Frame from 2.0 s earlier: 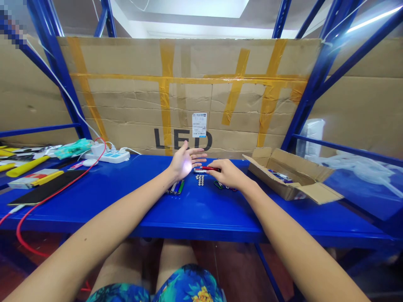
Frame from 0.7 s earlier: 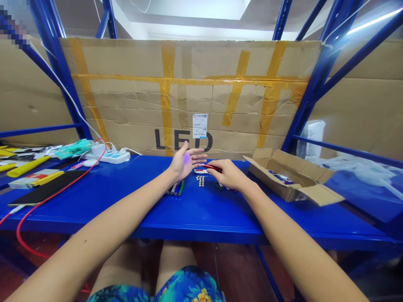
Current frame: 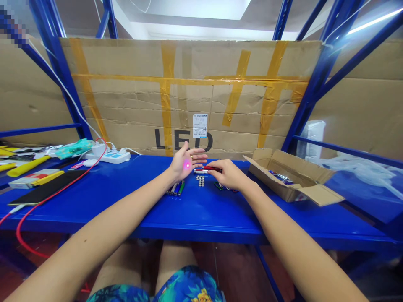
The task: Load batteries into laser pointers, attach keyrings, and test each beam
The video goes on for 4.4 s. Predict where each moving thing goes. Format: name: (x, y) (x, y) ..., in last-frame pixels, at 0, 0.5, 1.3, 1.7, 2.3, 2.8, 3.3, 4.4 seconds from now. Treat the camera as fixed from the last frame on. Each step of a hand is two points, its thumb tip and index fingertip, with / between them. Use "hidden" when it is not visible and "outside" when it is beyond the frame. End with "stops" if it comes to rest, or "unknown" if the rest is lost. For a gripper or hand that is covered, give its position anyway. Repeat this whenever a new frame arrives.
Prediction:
red laser pointer: (212, 168) (212, 166) (212, 166) (208, 162) (205, 162) (203, 169) stops
green laser pointer: (181, 188) (181, 188) (181, 188) (181, 188) (181, 188) (181, 188) (181, 188) (219, 179)
left hand: (187, 140)/(205, 150) (186, 140)/(205, 150) (187, 140)/(205, 150) (208, 166)/(209, 163) (201, 161)/(201, 163) (198, 168)/(199, 169) (190, 169)/(192, 170) (196, 175)/(199, 179)
right hand: (208, 171)/(201, 170) (208, 169)/(204, 168) (209, 167)/(211, 174) (211, 166)/(213, 165) (215, 163)/(214, 163) (212, 167)/(212, 169) (213, 163)/(212, 167) (224, 185)/(218, 178)

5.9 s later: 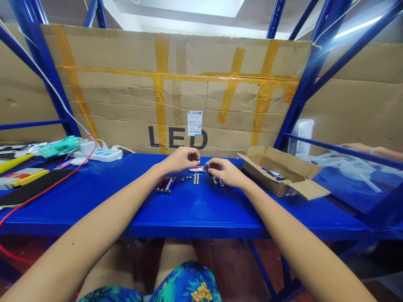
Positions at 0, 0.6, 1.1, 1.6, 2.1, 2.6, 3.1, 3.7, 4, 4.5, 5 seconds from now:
small silver end cap: (183, 180) (183, 180) hidden hidden hidden hidden hidden hidden (195, 168) (204, 161) (207, 163)
button cell battery: (198, 160) (206, 165) hidden hidden hidden hidden hidden hidden hidden hidden hidden
button cell battery: (190, 177) (190, 177) (190, 177) (189, 176) (207, 166) hidden hidden hidden hidden hidden hidden
button cell battery: (187, 178) (187, 178) hidden hidden hidden (190, 176) (207, 165) hidden hidden hidden hidden
left hand: (197, 163)/(198, 162) (207, 167)/(208, 167) (188, 176)/(187, 177) (186, 177)/(186, 178) (207, 167)/(209, 168) (189, 178)/(189, 180) (205, 165)/(208, 166) (181, 178)/(179, 178) (193, 170)/(192, 172) (204, 162)/(203, 162) (207, 165)/(206, 167)

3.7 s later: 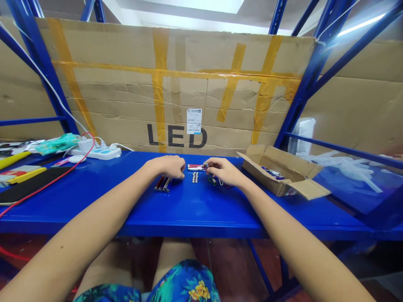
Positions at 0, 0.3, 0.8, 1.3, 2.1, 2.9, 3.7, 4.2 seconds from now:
green laser pointer: (208, 167) (208, 166) (210, 161) (212, 163) (216, 166) (215, 167) (215, 172) (212, 163)
small silver end cap: hidden (194, 166) (203, 160) (206, 161) (207, 162) (210, 164) (210, 169) (208, 161)
left hand: (180, 177)/(178, 177) (191, 169)/(191, 171) (203, 161)/(202, 161) (206, 164)/(205, 165) (207, 164)/(207, 166) (210, 165)/(212, 168) (208, 168)/(213, 166) (208, 162)/(207, 157)
right hand: (209, 170)/(204, 168) (208, 170)/(201, 167) (208, 164)/(205, 160) (208, 164)/(210, 170) (207, 169)/(210, 163) (211, 163)/(217, 172) (207, 168)/(212, 173) (207, 166)/(210, 167)

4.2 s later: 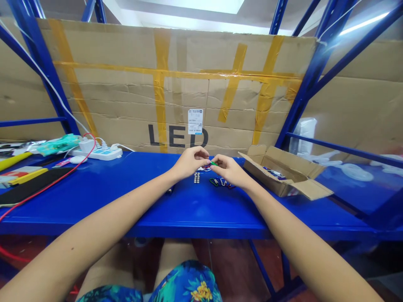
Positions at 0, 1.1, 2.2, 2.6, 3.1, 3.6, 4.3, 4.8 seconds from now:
green laser pointer: (213, 164) (217, 168) (227, 168) (225, 166) (223, 168) (222, 166) (220, 167) (217, 167)
green carabiner keyring: (214, 182) (214, 182) (214, 182) (216, 182) (211, 186) (206, 191) (213, 167) (212, 163)
small silver end cap: (210, 162) (211, 168) (218, 162) (220, 158) (217, 162) (217, 164) hidden hidden
left hand: (210, 162)/(209, 157) (210, 170)/(208, 176) (209, 167)/(211, 167) (213, 186)/(215, 186) (209, 186)/(212, 185) (202, 191)/(203, 194) (211, 171)/(211, 171) (207, 166)/(209, 172)
right hand: (209, 166)/(212, 168) (210, 170)/(215, 173) (219, 167)/(216, 163) (219, 164)/(216, 157) (217, 168)/(215, 164) (213, 170)/(214, 171) (213, 166)/(222, 169) (209, 164)/(214, 170)

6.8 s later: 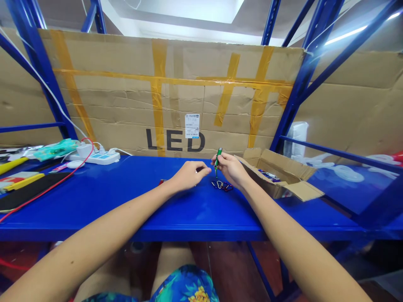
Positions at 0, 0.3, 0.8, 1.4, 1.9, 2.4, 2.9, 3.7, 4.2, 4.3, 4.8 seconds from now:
green laser pointer: (218, 158) (209, 168) (205, 173) (205, 171) stops
left hand: (211, 169)/(208, 173) (182, 139)/(198, 149) (178, 138)/(199, 149) (179, 139)/(200, 151) (180, 139)/(201, 151) (181, 140)/(201, 152) (180, 139)/(202, 152) (181, 140)/(202, 152) (182, 140)/(202, 152) (182, 140)/(203, 152) (191, 144)/(204, 155)
right hand: (215, 155)/(215, 159) (204, 172)/(209, 171) (202, 177)/(203, 179) (203, 175)/(211, 177) (202, 175)/(209, 177) (202, 176)/(209, 178) (202, 175)/(209, 177) (203, 175)/(207, 179) (207, 174)/(207, 178) (207, 173)/(205, 178) (206, 172)/(203, 176)

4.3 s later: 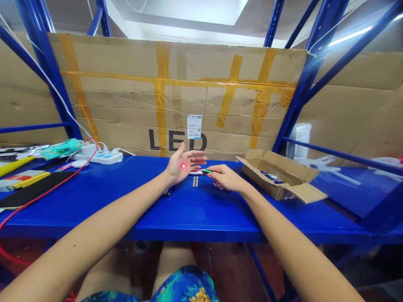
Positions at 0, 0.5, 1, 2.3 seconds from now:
green laser pointer: (208, 171) (209, 170) (203, 161) hidden
left hand: (184, 141)/(205, 153) (193, 144)/(206, 156) (196, 161)/(197, 162) (180, 172)/(181, 173)
right hand: (209, 174)/(207, 179) (208, 172)/(205, 176) (211, 164)/(209, 160) (197, 170)/(190, 172)

